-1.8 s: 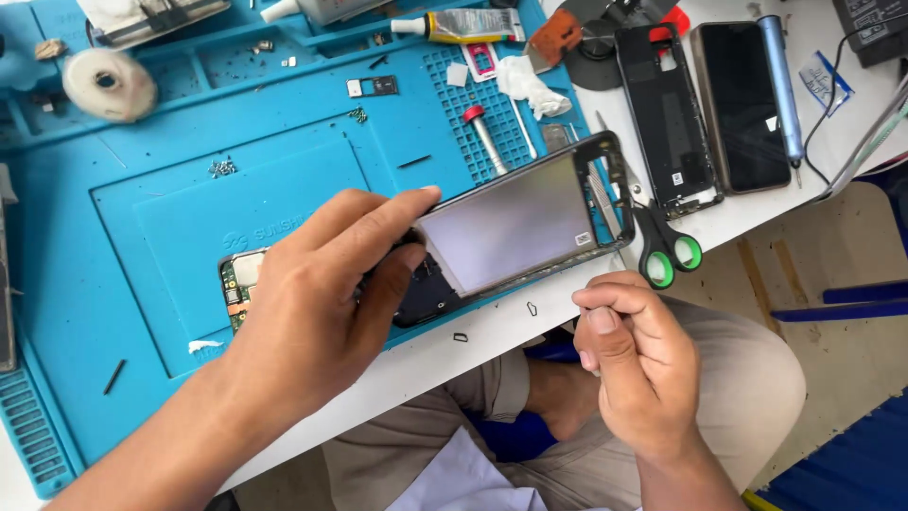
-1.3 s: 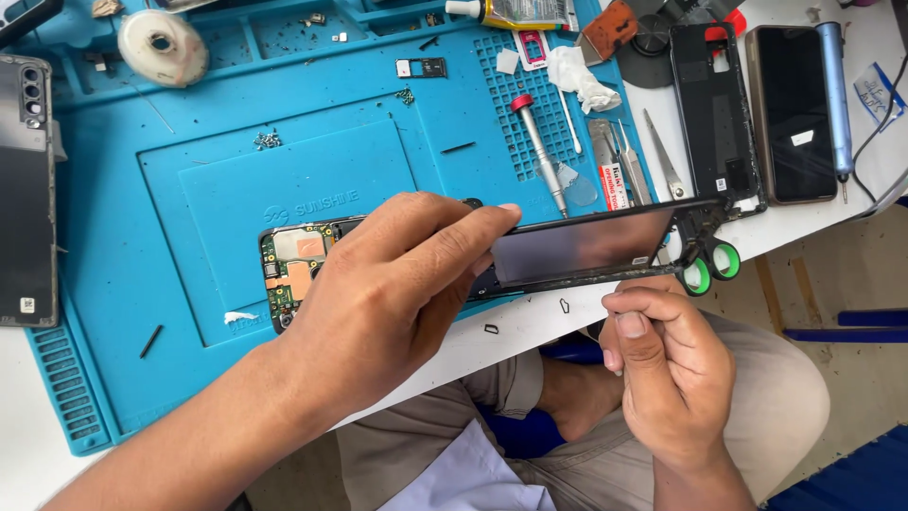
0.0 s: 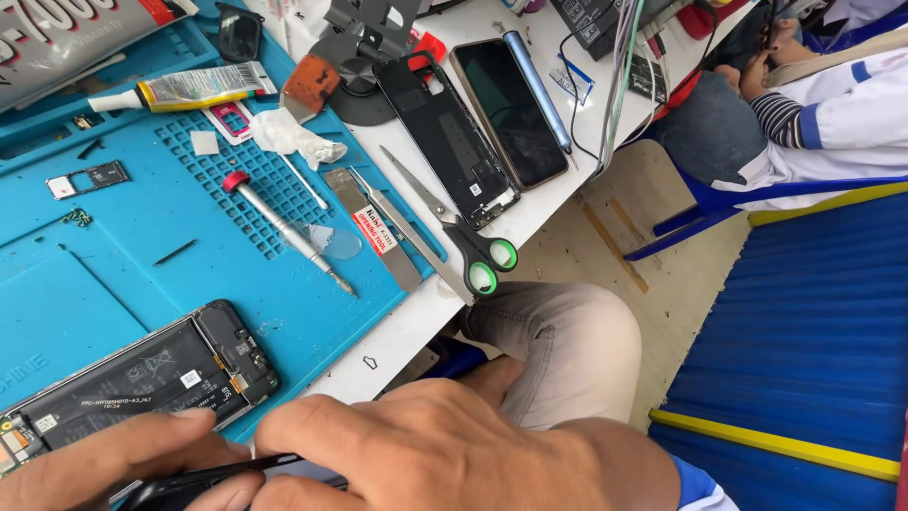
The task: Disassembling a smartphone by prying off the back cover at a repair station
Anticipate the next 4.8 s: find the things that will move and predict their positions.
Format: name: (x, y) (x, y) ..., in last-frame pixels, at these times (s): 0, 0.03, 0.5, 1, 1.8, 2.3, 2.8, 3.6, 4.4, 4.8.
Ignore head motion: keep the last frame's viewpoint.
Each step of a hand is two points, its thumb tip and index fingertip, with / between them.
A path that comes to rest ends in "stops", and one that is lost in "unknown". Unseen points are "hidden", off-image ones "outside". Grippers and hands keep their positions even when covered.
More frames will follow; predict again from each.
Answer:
black phone frame with shiny panel: (213, 480) (212, 481) (142, 427) (240, 321) (190, 382) (130, 385) (212, 387) (204, 368) (266, 365) (265, 360)
tiny black side button: hidden hidden hidden hidden (272, 384) (317, 380) (357, 330) (359, 326) hidden hidden
left hand: outside/(223, 410) outside/(223, 411) (87, 439)/(157, 376) (288, 282)/(277, 299) (229, 425)/(218, 402) (286, 411)/(274, 363) (236, 418)/(235, 390) (189, 415)/(192, 491) (165, 453)/(239, 414) (173, 447)/(247, 433)
right hand: (292, 509)/(259, 493) (292, 508)/(257, 493) (310, 422)/(271, 414) (361, 280)/(333, 277) (288, 371)/(262, 378) (359, 339)/(335, 336) (369, 327)/(357, 322) (372, 322)/(374, 320) (358, 348)/(361, 343) (354, 351)/(358, 354)

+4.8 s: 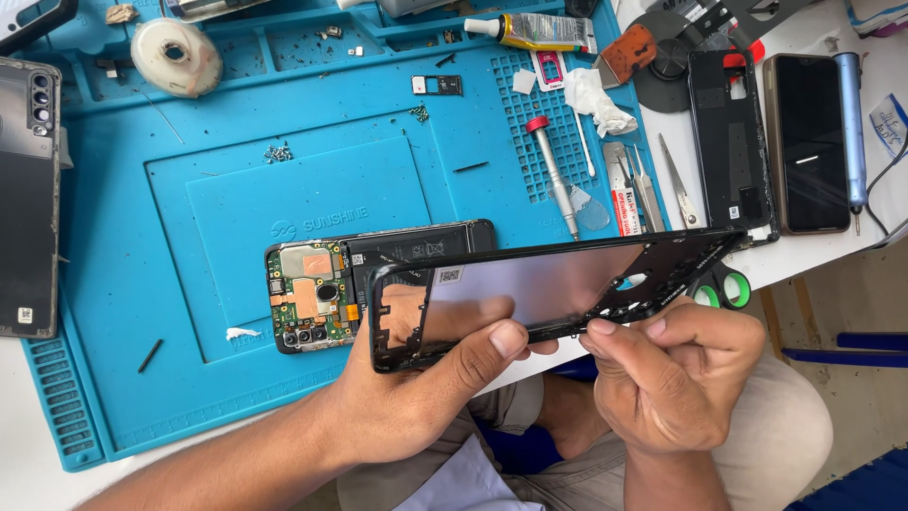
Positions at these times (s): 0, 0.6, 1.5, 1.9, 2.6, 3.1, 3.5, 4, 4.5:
black phone frame with shiny panel: (546, 294) (542, 290) (535, 287) (500, 294) (468, 266) (473, 260) (537, 295) (540, 297) (547, 297)
left hand: (519, 334)/(540, 349) (516, 329)/(491, 371) (515, 323)/(545, 339) (491, 328)/(486, 325) (456, 309)/(445, 308) (457, 312)/(457, 315) (524, 332)/(560, 329) (522, 338)/(568, 298) (503, 349)/(508, 320)
right hand: (592, 320)/(604, 325) (598, 318)/(608, 324) (580, 316)/(588, 327) (568, 332)/(582, 327) (624, 308)/(605, 328) (623, 315)/(604, 326) (589, 318)/(591, 325) (574, 319)/(606, 316) (711, 320)/(751, 245)

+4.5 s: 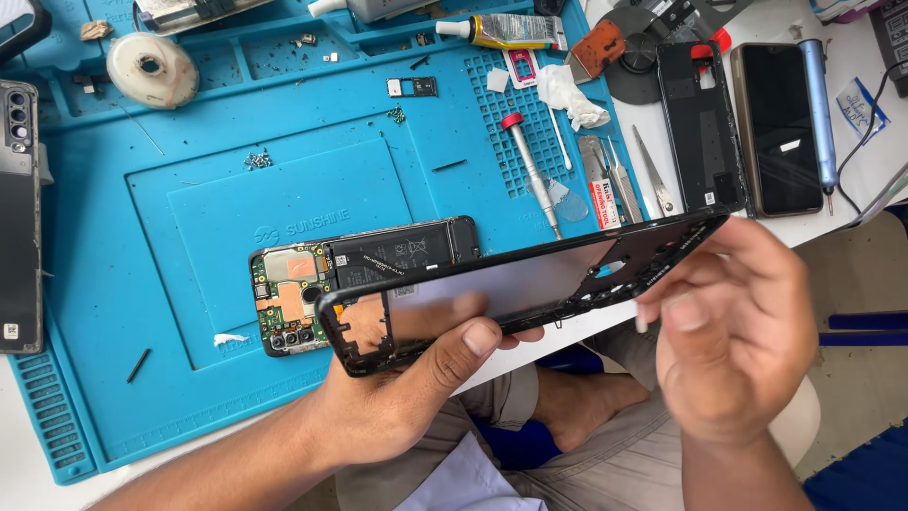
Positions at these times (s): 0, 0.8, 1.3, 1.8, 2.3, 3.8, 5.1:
black phone frame with shiny panel: (522, 287) (541, 277) (525, 282) (600, 281) (722, 338) (637, 408) (619, 384)
left hand: (479, 339)/(480, 310) (584, 380)/(584, 350) (559, 356)/(569, 340) (624, 390)/(663, 365) (706, 423)/(703, 383) (648, 443)/(616, 410) (594, 436)/(600, 430)
right hand: (684, 302)/(720, 226) (667, 301)/(669, 275) (648, 316)/(638, 301) (772, 306)/(767, 199) (866, 281)/(724, 275) (690, 326)/(655, 336) unknown

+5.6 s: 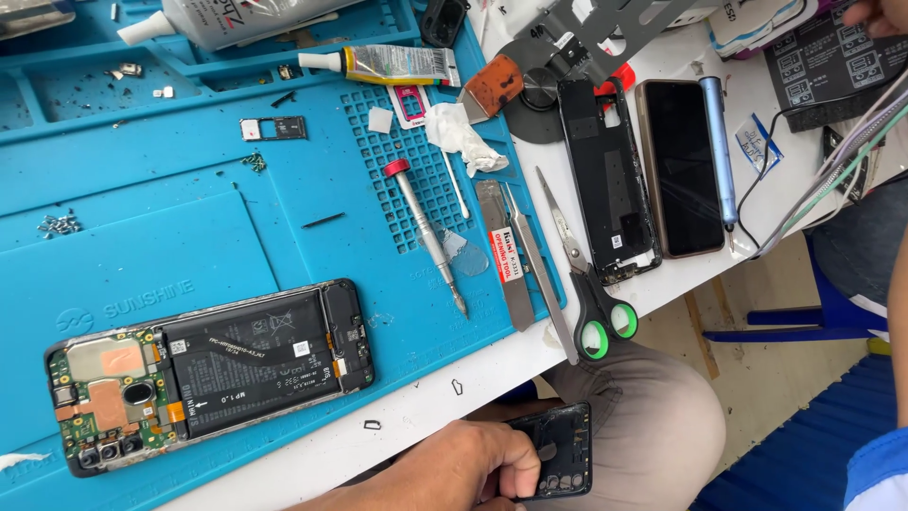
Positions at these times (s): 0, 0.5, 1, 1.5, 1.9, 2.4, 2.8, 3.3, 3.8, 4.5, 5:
black phone frame with shiny panel: (542, 450) (541, 442) (540, 446) (539, 442) (534, 442) (547, 434) (545, 436) (556, 425) (531, 453) (542, 474) (540, 495)
left hand: outside/(522, 504) (518, 503)/(518, 490) (520, 509)/(516, 493) (521, 505)/(516, 488) (514, 505)/(509, 492) (522, 495)/(518, 486) (521, 499)/(513, 486) (548, 501)/(529, 476) (547, 499)/(527, 465) outside/(529, 478) outside/(528, 483)

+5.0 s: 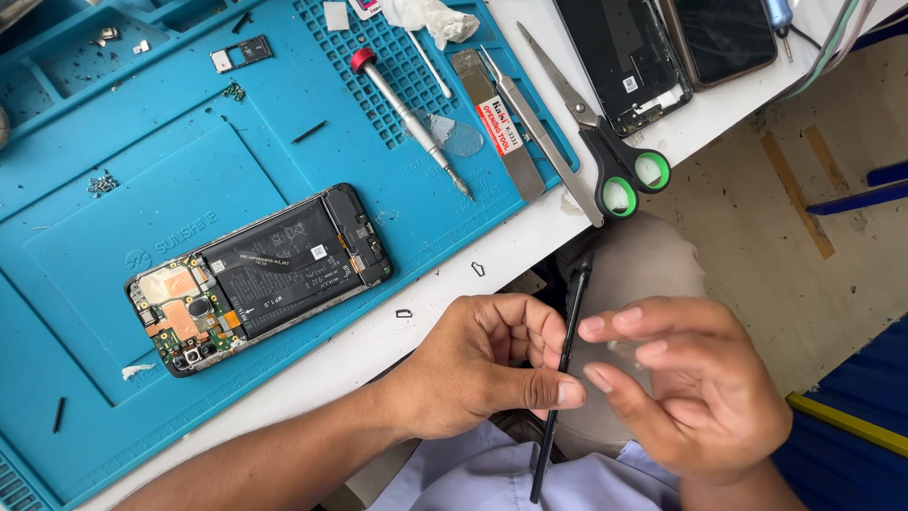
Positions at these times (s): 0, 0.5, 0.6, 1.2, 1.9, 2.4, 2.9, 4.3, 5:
black phone frame with shiny panel: (562, 369) (555, 370) (554, 371) (556, 375) (559, 381) (552, 383) stops
left hand: (577, 399)/(550, 361) (568, 390)/(564, 355) (569, 391)/(567, 354) (566, 388)/(569, 355) (568, 403)/(567, 359) (564, 409)/(567, 357) (570, 418)/(565, 371) (570, 411)/(564, 368) (568, 416)/(554, 371)
right hand: (601, 374)/(648, 356) (615, 394)/(611, 403) (599, 392)/(610, 409) (587, 366)/(588, 395) (626, 396)/(626, 363) (580, 357)/(603, 349) (585, 364)/(612, 354) (575, 362)/(607, 349) (594, 354)/(631, 359)

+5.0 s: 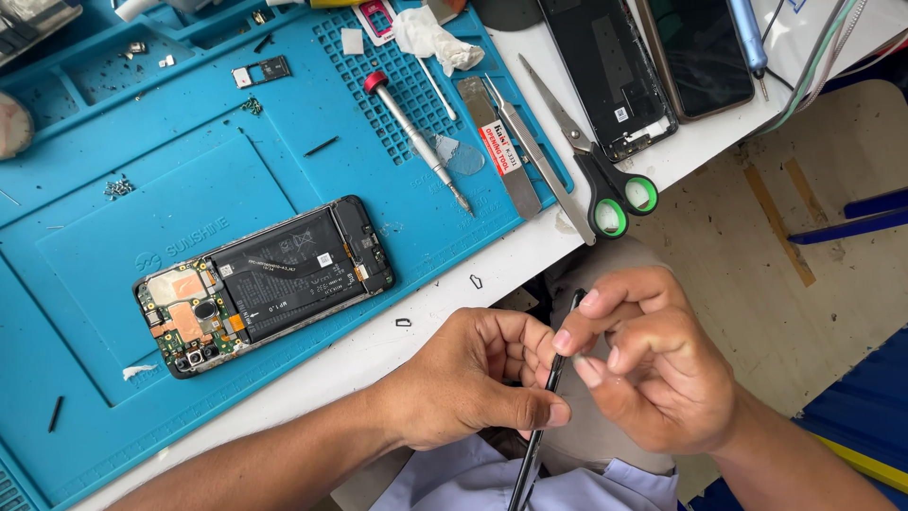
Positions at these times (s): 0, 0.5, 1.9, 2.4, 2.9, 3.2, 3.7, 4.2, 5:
black phone frame with shiny panel: (548, 390) (545, 392) (549, 384) (548, 384) (547, 383) (547, 384) (544, 378) (554, 356) (554, 375)
left hand: (564, 421)/(551, 377) (555, 416)/(557, 372) (557, 407)/(553, 363) (560, 413)/(550, 365) (560, 413)/(546, 368) (562, 415)/(547, 369) (567, 402)/(531, 374) (563, 402)/(531, 377) (576, 399)/(545, 365)
right hand: (589, 362)/(625, 366) (613, 405)/(611, 418) (618, 405)/(639, 377) (637, 311)/(688, 348) (645, 334)/(712, 331) (596, 390)/(654, 353) (567, 369)/(610, 387) (592, 372)/(586, 388) (627, 351)/(660, 354)

